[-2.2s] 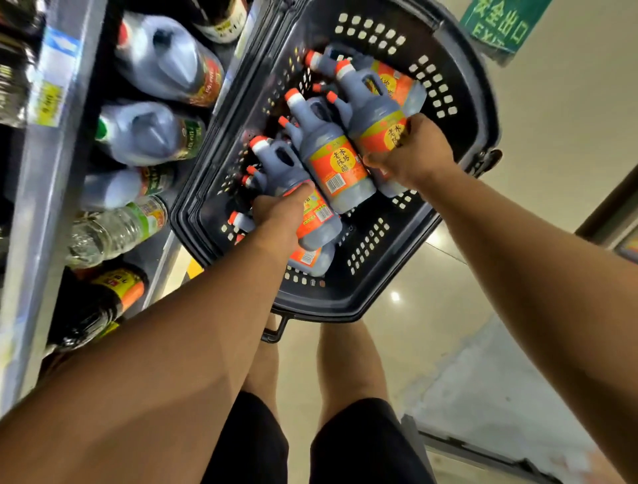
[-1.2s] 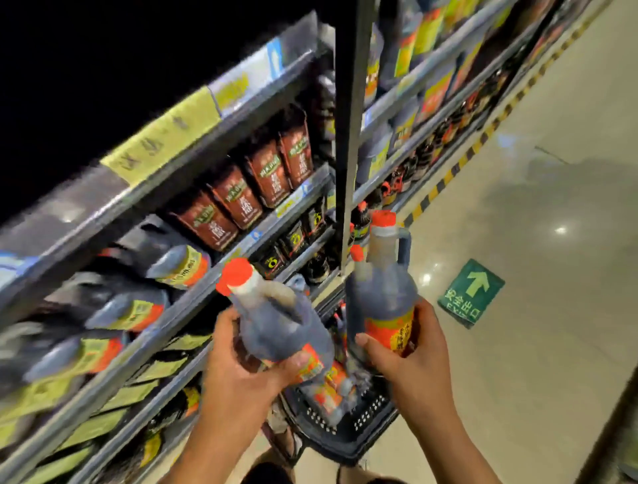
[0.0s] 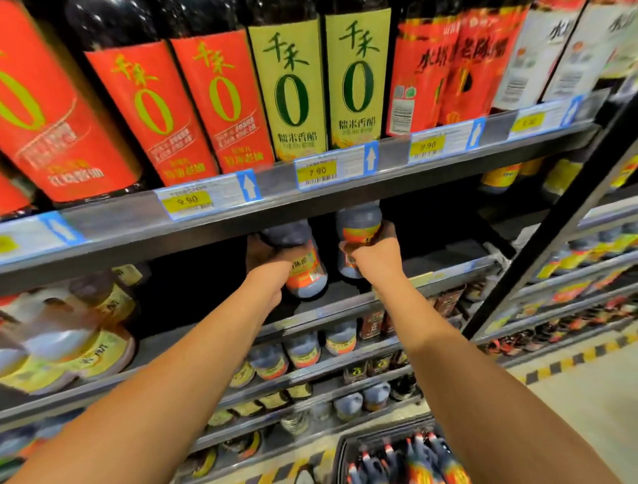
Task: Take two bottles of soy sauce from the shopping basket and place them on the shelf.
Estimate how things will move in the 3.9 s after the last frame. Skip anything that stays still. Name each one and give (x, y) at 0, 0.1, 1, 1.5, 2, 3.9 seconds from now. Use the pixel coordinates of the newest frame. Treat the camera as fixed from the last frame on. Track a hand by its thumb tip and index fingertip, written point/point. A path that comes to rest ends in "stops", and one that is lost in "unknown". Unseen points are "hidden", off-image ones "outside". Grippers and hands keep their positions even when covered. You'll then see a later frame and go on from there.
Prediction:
soy sauce bottle with red cap and orange label: (297, 257) (299, 257) (297, 226) (302, 225) (299, 222) hidden
soy sauce bottle with red cap and orange label: (359, 234) (358, 235) (365, 215) (344, 213) (353, 214) hidden
soy sauce bottle with red cap and orange label: (392, 468) (392, 468) (392, 468) (392, 468) (392, 468) (415, 475)
left hand: (306, 251)/(288, 239) (319, 242)/(281, 234) (321, 240)/(276, 217) (312, 221)/(288, 207) (312, 232)/(284, 220) (423, 483)/(410, 464)
right hand: (344, 248)/(368, 231) (344, 254)/(365, 231) (329, 231)/(350, 212) (321, 216)/(350, 202) (331, 221)/(368, 194) outside

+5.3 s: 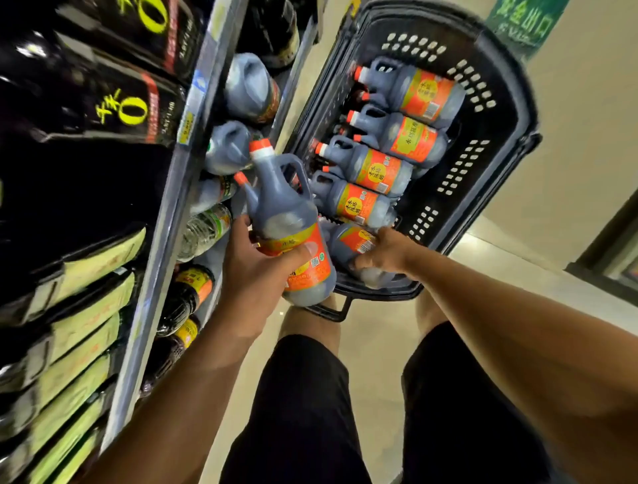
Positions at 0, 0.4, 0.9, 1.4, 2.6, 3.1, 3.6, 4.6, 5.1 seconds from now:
soy sauce bottle with red cap and orange label: (289, 234) (296, 252) (339, 378) hidden hidden hidden hidden hidden hidden
soy sauce bottle with red cap and orange label: (357, 250) (385, 234) hidden hidden hidden hidden hidden hidden hidden
left hand: (315, 249)/(274, 212) (337, 273)/(273, 227) unknown
right hand: (350, 267)/(361, 243) (393, 251)/(395, 235) unknown

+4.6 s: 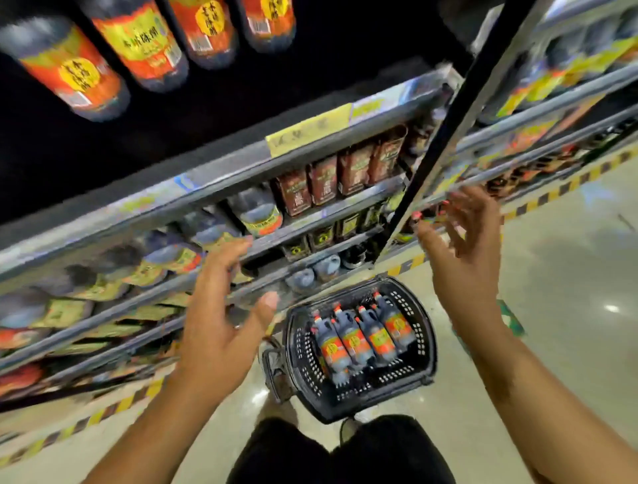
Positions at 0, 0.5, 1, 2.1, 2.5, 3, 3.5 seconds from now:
soy sauce bottle with red cap and orange label: (331, 347) (331, 347) (333, 347) (326, 352) (324, 343) (313, 304) (188, 224)
soy sauce bottle with red cap and orange label: (377, 335) (377, 335) (375, 335) (366, 339) (366, 348) (379, 299) (389, 209)
left hand: (273, 289)/(256, 243) (344, 354)/(327, 346) (344, 346)/(324, 349) (339, 357)/(326, 357) (336, 358)/(320, 347) (329, 334)/(307, 297) (248, 282)/(177, 226)
right hand: (418, 230)/(450, 196) (411, 367)/(424, 352) (376, 355)/(390, 342) (359, 350)/(371, 346) (361, 359)/(363, 360) (368, 333)/(371, 314) (376, 261)/(378, 232)

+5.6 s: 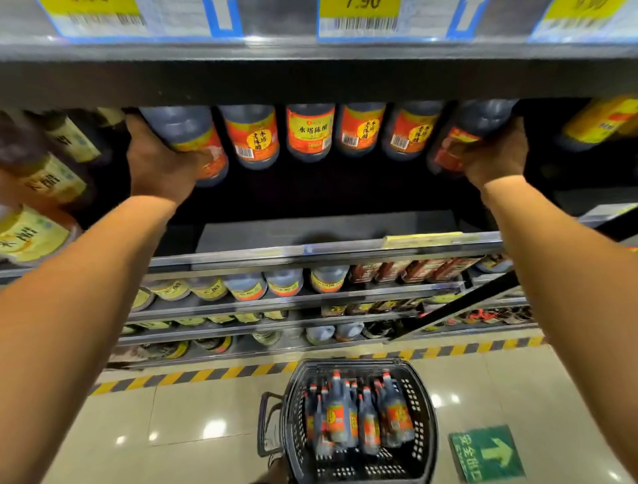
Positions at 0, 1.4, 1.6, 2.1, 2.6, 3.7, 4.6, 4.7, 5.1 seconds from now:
soy sauce bottle with red cap and orange label: (338, 411) (338, 411) (338, 411) (338, 411) (340, 410) (353, 413) (347, 323) (331, 302) (290, 215)
soy sauce bottle with red cap and orange label: (396, 411) (396, 411) (396, 411) (396, 411) (395, 407) (390, 424) (487, 336) (484, 304) (441, 195)
left hand: (216, 139)/(155, 112) (322, 309)/(312, 254) (382, 394)/(369, 342) (355, 433)/(334, 411) (347, 421)/(340, 420) (363, 437)/(347, 415) (386, 369)/(347, 302) (366, 322)/(331, 279) (310, 212)/(295, 196)
right hand: (438, 133)/(483, 118) (483, 316)/(520, 287) (440, 387)/(466, 358) (404, 455)/(424, 433) (391, 426)/(413, 418) (377, 448)/(378, 439) (447, 397)/(469, 350) (449, 361)/(462, 320) (418, 207)/(426, 207)

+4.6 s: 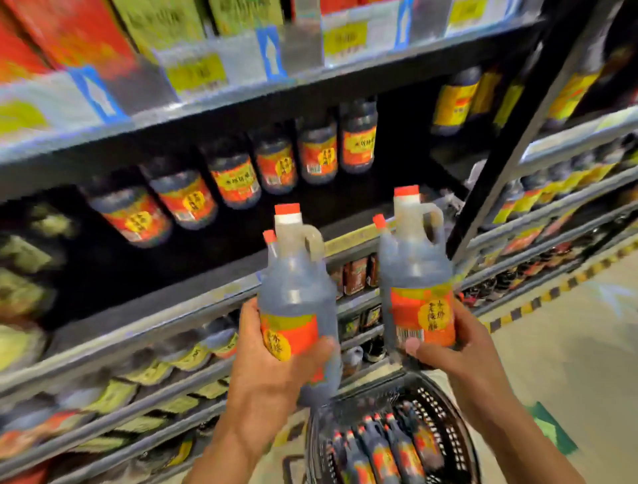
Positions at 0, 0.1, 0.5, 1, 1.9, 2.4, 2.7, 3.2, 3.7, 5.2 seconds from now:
soy sauce bottle with red cap and orange label: (297, 314) (272, 296) (223, 242) (220, 218) (230, 200) (236, 197) stops
soy sauce bottle with red cap and orange label: (417, 284) (396, 256) (339, 187) (314, 186) (293, 186) (288, 189) (287, 188) (284, 181) stops
left hand: (339, 339)/(293, 298) (299, 297)/(270, 280) (235, 232)/(224, 227) (247, 208)/(214, 217) (253, 196)/(206, 191) (259, 186)/(210, 187) (261, 184)/(210, 184) (252, 210)/(205, 207) (366, 352)/(342, 326) (376, 475)/(363, 476)
right hand: (407, 350)/(414, 305) (389, 313)/(395, 280) (323, 202)/(336, 203) (292, 217)/(320, 192) (288, 195)/(294, 180) (276, 210)/(298, 171) (278, 211)/(295, 172) (330, 197)/(342, 163) (454, 387)/(462, 366) (418, 449)/(438, 436)

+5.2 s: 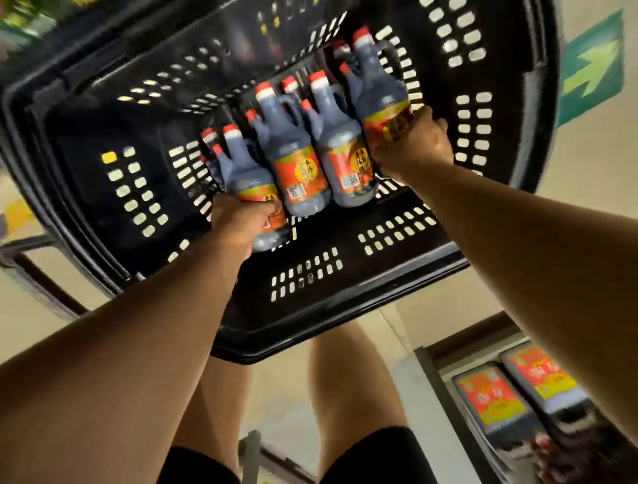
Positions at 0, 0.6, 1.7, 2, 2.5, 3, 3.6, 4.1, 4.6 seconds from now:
soy sauce bottle with red cap and orange label: (253, 195) (233, 193) hidden hidden hidden hidden hidden hidden hidden
left hand: (286, 204)/(262, 205) (264, 220)/(232, 199) unknown
right hand: (376, 148)/(421, 115) (353, 150)/(396, 131) unknown

